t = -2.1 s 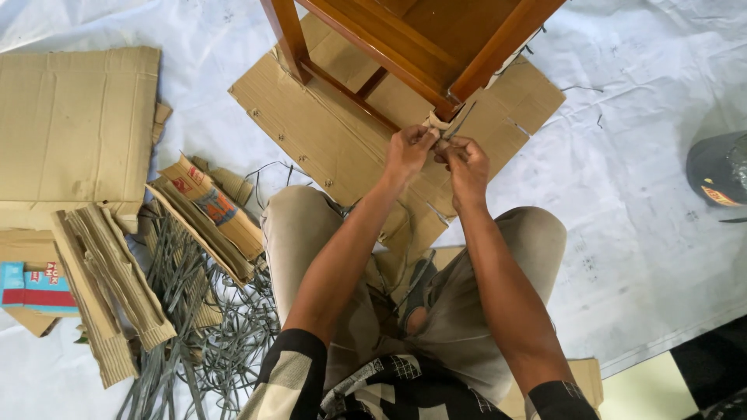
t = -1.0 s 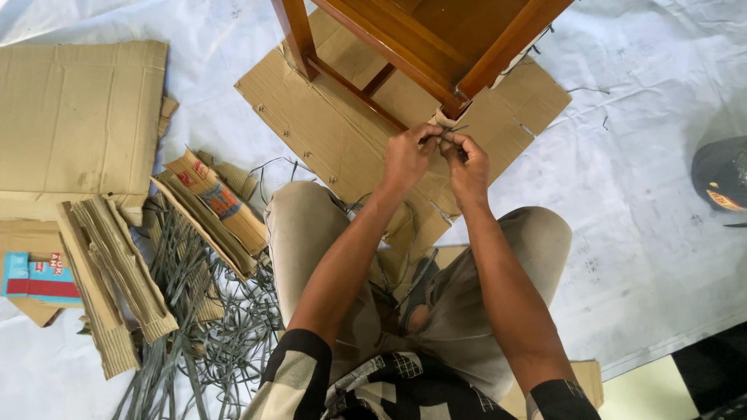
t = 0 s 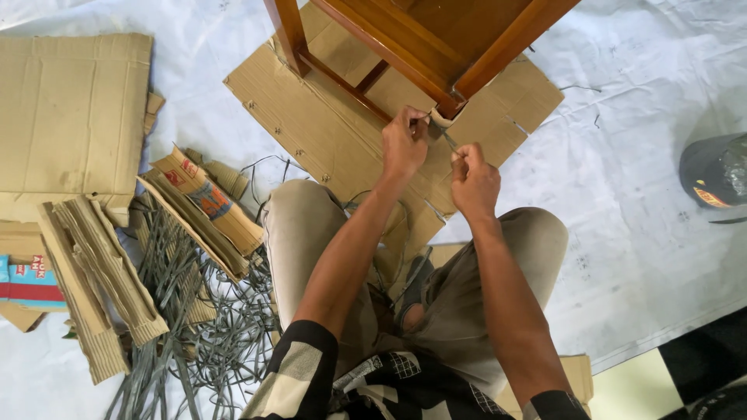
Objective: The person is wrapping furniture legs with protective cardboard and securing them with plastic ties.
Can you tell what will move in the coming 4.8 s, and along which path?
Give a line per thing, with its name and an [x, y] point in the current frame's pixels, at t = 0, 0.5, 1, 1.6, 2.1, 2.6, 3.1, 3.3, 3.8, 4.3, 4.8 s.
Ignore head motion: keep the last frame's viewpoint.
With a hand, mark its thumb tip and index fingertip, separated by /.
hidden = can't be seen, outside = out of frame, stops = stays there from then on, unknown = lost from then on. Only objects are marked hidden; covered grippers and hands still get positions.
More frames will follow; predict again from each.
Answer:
left hand: [422, 123]/[423, 118] [438, 136]/[431, 133] [438, 142]/[434, 139] [432, 141]/[429, 139] [430, 150]/[425, 146] [409, 182]/[409, 178] [373, 225]/[371, 222] [358, 237]/[355, 234] [315, 253]/[306, 250] [307, 256]/[297, 252] [284, 255]/[281, 249]
right hand: [455, 157]/[458, 159] [448, 162]/[450, 165] [437, 170]/[439, 169] [429, 186]/[428, 185] [429, 190]/[426, 188] [425, 197]/[424, 194] [389, 218]/[391, 217] [373, 230]/[375, 229] [343, 264]/[341, 257] [342, 283]/[339, 275] [344, 274]/[342, 268]

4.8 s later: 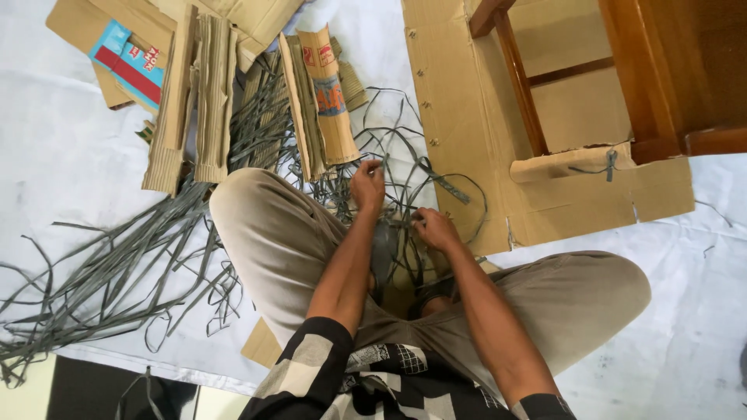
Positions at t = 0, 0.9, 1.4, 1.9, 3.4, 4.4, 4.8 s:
dark grey plastic tie: [385, 170] [462, 182] [486, 194] [517, 205] [664, 179] [636, 180] [613, 195]
left hand: [378, 172]/[378, 164] [461, 175]/[454, 169] [475, 163]/[469, 162] [493, 168]/[485, 170] [629, 157]/[652, 146] [615, 168]/[615, 165] [598, 187]/[593, 183]
right hand: [415, 224]/[414, 217] [470, 199]/[471, 195] [505, 212]/[496, 218] [539, 224]/[536, 227] [667, 206]/[660, 214] [657, 201]/[649, 204] [616, 206]/[606, 207]

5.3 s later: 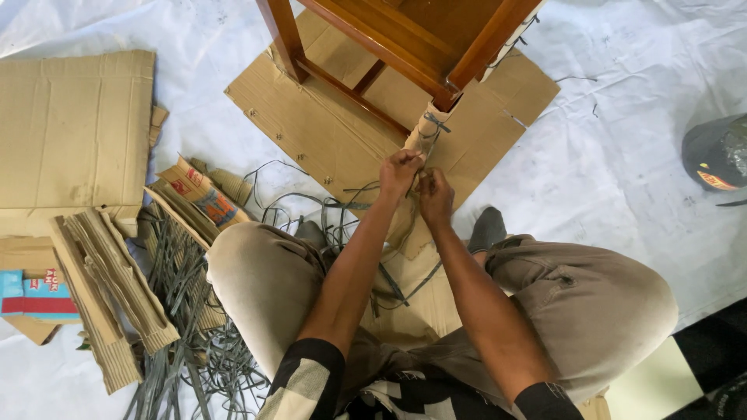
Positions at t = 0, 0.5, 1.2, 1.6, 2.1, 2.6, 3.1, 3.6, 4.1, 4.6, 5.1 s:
dark grey plastic tie: [421, 162] [422, 166] [421, 158] [420, 157] [422, 149] [423, 152] [422, 151] [423, 147] [424, 139] stops
left hand: [423, 163]/[421, 158] [426, 163]/[421, 162] [421, 169]/[423, 161] [414, 166]/[413, 164] [416, 142]/[413, 146] [418, 138]/[411, 150] [411, 162]/[421, 151] [409, 152]/[409, 150] [403, 148]/[403, 143] [408, 155]/[417, 152] [405, 156]/[416, 155]
right hand: [424, 174]/[420, 177] [427, 175]/[424, 178] [423, 153]/[428, 152] [426, 156]/[422, 151] [423, 155]/[423, 152] [427, 155]/[426, 154] [424, 160]/[421, 155] [439, 155]/[441, 151] [451, 136]/[455, 135] [449, 138]/[445, 137] [448, 148]/[436, 149]

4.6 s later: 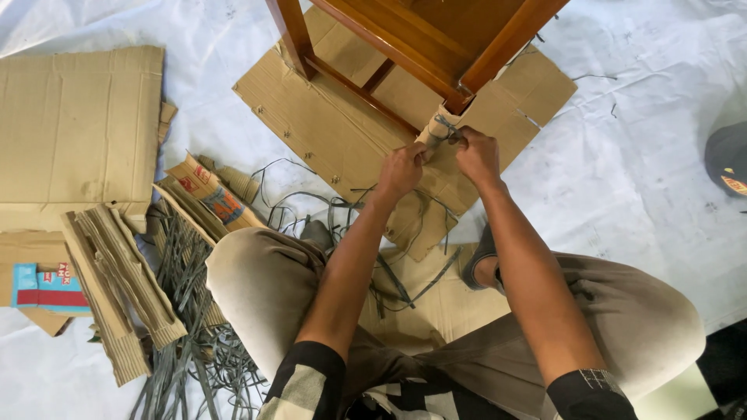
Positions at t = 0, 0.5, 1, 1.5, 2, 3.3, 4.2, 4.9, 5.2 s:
left hand: [418, 158]/[428, 155] [416, 158]/[426, 157] [415, 154]/[420, 149] [438, 165]/[438, 157] [432, 168]/[437, 160] [420, 138]/[428, 147] [436, 145]/[437, 148] [427, 151]/[428, 145] [425, 143]/[423, 140]
right hand: [461, 140]/[457, 140] [459, 151]/[447, 152] [458, 149]/[454, 145] [429, 173]/[428, 174] [435, 153]/[441, 155] [438, 150]/[440, 149] [441, 150]/[438, 145] [446, 151]/[449, 144] [461, 144]/[471, 143]

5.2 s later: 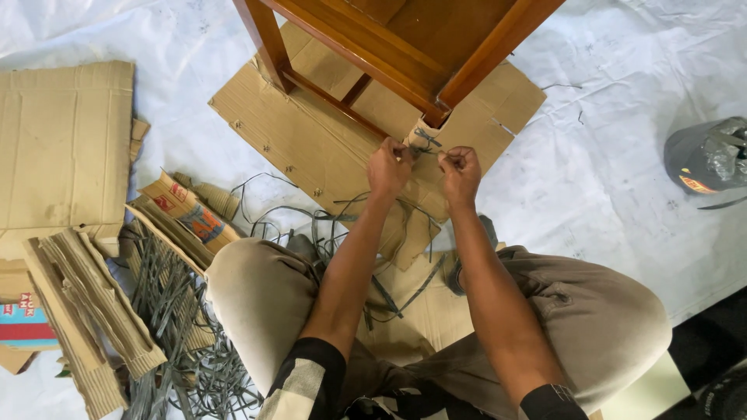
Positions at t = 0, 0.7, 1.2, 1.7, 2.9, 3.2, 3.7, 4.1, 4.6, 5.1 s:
left hand: [405, 153]/[403, 150] [407, 151]/[407, 147] [414, 163]/[409, 157] [406, 177]/[404, 174] [363, 225]/[365, 222] [378, 232]/[378, 226] [371, 235]/[369, 231] [384, 226]/[382, 225] [387, 235]/[385, 234] [385, 222]/[383, 223]
right hand: [440, 153]/[449, 152] [420, 165]/[422, 165] [417, 167]/[414, 170] [407, 199]/[404, 198] [407, 235]/[403, 227] [384, 245]/[384, 241] [413, 247]/[413, 240] [393, 233]/[389, 226] [413, 244]/[412, 234] [393, 238]/[385, 229]

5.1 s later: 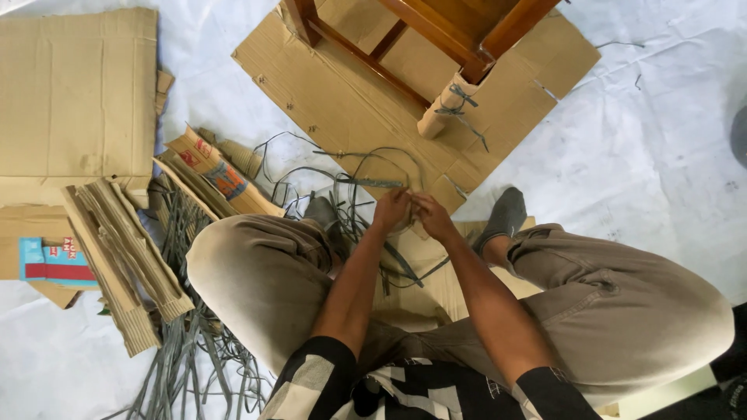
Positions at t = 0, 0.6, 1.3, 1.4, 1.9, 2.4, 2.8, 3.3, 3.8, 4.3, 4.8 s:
long dark grey plastic tie: [412, 162] [420, 172] [477, 146] [485, 144] [494, 106] [466, 124] [474, 132] [477, 111] [466, 110] [466, 117] [444, 134]
left hand: [410, 193]/[408, 193] [425, 198]/[428, 196] [458, 122]/[438, 94] [455, 123]/[440, 97] [454, 123]/[441, 95] [457, 125]/[441, 94] [458, 119]/[442, 95] [453, 125]/[457, 62] [456, 129]/[454, 90] [456, 126]/[449, 91] [442, 125]/[437, 101]
right hand: [417, 210]/[409, 199] [441, 168]/[434, 175] [473, 165]/[465, 161] [482, 163]/[474, 161] [473, 120]/[469, 127] [456, 131]/[451, 138] [486, 112]/[475, 116] [476, 109]/[476, 106] [469, 114]/[471, 117] [471, 117]/[471, 116] [446, 138]/[442, 139]

